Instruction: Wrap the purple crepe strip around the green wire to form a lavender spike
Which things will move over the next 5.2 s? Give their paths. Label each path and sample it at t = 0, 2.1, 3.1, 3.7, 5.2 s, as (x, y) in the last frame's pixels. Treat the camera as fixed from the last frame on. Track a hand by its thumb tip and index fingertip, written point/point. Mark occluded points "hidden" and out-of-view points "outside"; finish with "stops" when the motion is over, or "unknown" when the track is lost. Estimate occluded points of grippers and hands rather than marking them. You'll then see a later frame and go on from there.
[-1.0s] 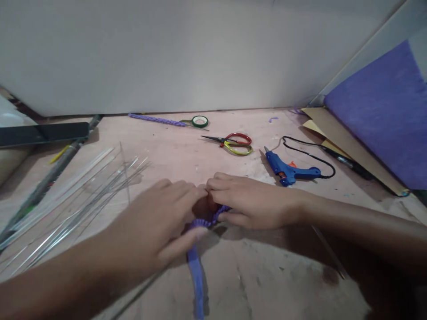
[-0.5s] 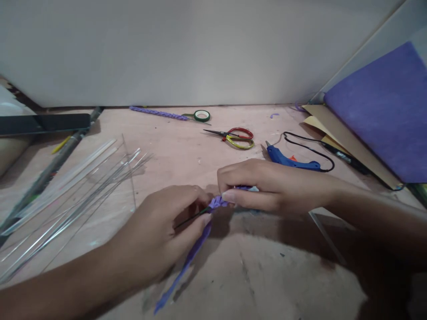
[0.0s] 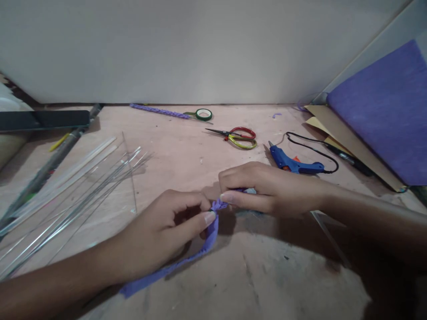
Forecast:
green wire with purple crepe strip: (216, 207) (213, 188) stops
blue hot glue gun: (290, 163) (280, 174) (258, 194) stops
left hand: (218, 214)/(203, 239) (218, 233)/(215, 177) (217, 232)/(216, 176) stops
right hand: (217, 201)/(233, 209) (267, 186)/(260, 177) (250, 201)/(248, 195) (251, 201)/(250, 195) (250, 201)/(251, 194)

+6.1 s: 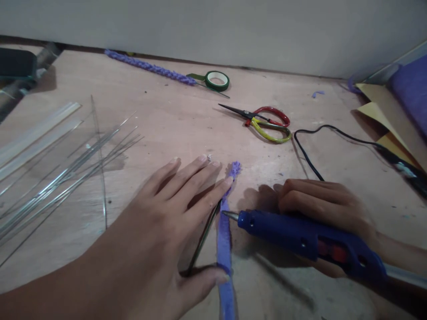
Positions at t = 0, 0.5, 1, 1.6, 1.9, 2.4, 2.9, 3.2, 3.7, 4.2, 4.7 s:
blue hot glue gun: (310, 240) (312, 244) (313, 247) (315, 253) (316, 257) (318, 263) (317, 267) (324, 276) (338, 211) (348, 168) (368, 179)
left hand: (225, 267)/(237, 185) (226, 267)/(236, 184) (224, 264)/(235, 183) (225, 266)/(234, 187) (226, 266)/(233, 186) (225, 268)/(235, 187) (223, 264)/(234, 186) (222, 264)/(234, 183) (230, 265)/(233, 179) (230, 267)/(231, 178) (233, 275)/(215, 173)
right hand: (303, 255)/(288, 225) (305, 252)/(289, 227) (297, 233)/(290, 230) (287, 235)/(291, 235) (283, 228)/(290, 235) (281, 228)/(291, 241) (281, 232)/(293, 245) (288, 245)/(301, 252) unknown

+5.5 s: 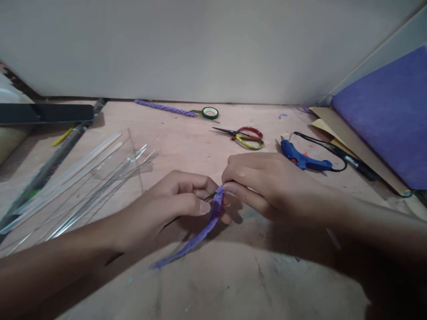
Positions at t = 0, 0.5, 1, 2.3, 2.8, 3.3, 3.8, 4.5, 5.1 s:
green wire with purple crepe strip: (220, 193) (220, 194) (221, 195) (233, 166) (237, 158) (231, 169) (226, 171) stops
left hand: (224, 212)/(232, 218) (214, 196)/(232, 212) (215, 200)/(232, 210) (199, 222)/(185, 238) (219, 186)/(221, 161) (215, 204)/(230, 221) (220, 194)/(230, 183) (207, 198)/(223, 189) (217, 193)/(232, 182)
right hand: (223, 187)/(233, 196) (228, 191)/(229, 194) (231, 193)/(237, 203) (245, 162)/(250, 170) (249, 154)/(256, 170) (239, 163)/(241, 183) (230, 162)/(250, 183) (237, 169)/(244, 181) (239, 165)/(253, 184)

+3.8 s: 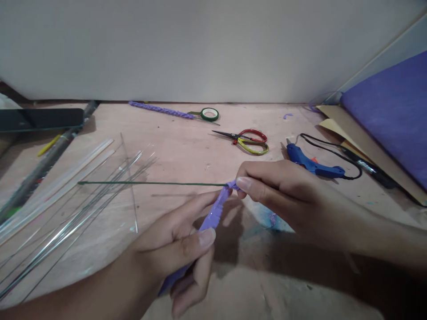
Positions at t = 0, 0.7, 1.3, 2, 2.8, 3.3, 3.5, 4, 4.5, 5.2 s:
left hand: (221, 220)/(233, 198) (205, 222)/(225, 203) (217, 218)/(234, 197) (217, 214)/(233, 195) (219, 215)/(243, 200) (218, 216)/(238, 197) (219, 219)/(241, 203) (221, 219)/(236, 194) stops
right hand: (233, 179)/(257, 205) (241, 186)/(249, 200) (243, 182)/(260, 206) (239, 187)/(244, 198) (242, 194)/(242, 200) (242, 197)/(255, 209) (244, 202)/(260, 216) (235, 188)/(242, 193) (235, 190)/(248, 203) (237, 194)/(244, 200)

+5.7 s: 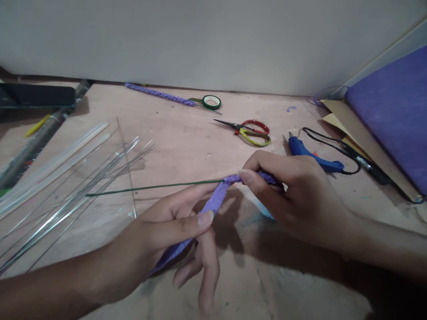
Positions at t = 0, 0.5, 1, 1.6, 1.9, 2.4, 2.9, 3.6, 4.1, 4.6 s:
left hand: (223, 205)/(246, 192) (224, 202)/(241, 184) (223, 202)/(243, 185) (222, 202)/(242, 187) (223, 202)/(247, 195) (223, 204)/(245, 192) (222, 202)/(244, 191) (216, 197)/(244, 188) (217, 194)/(246, 188) (214, 197)/(244, 190)
right hand: (240, 173)/(249, 190) (239, 177)/(245, 185) (240, 180)/(250, 195) (239, 183)/(244, 194) (241, 187)/(247, 198) (240, 184)/(247, 198) (241, 180)/(250, 197) (242, 183)/(248, 192) (243, 183)/(247, 189) (239, 181)/(259, 205)

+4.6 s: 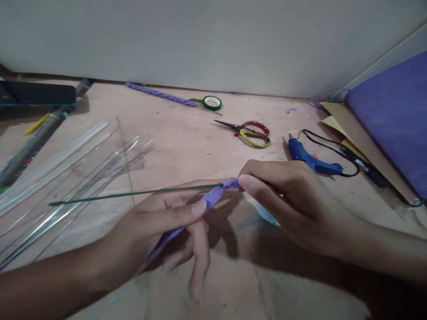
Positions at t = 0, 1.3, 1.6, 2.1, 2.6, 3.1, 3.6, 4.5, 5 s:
left hand: (212, 198)/(243, 191) (216, 199)/(236, 184) (219, 199)/(243, 187) (220, 201)/(246, 196) (219, 201)/(247, 196) (219, 199)/(245, 191) (220, 201)/(247, 202) (221, 203)/(244, 199) (216, 211)/(233, 197)
right hand: (238, 182)/(258, 207) (233, 179)/(243, 193) (234, 180)/(240, 189) (237, 188)/(245, 193) (236, 189)/(248, 202) (238, 184)/(242, 200) (235, 187)/(241, 198) (234, 188)/(241, 207) (233, 181)/(246, 208)

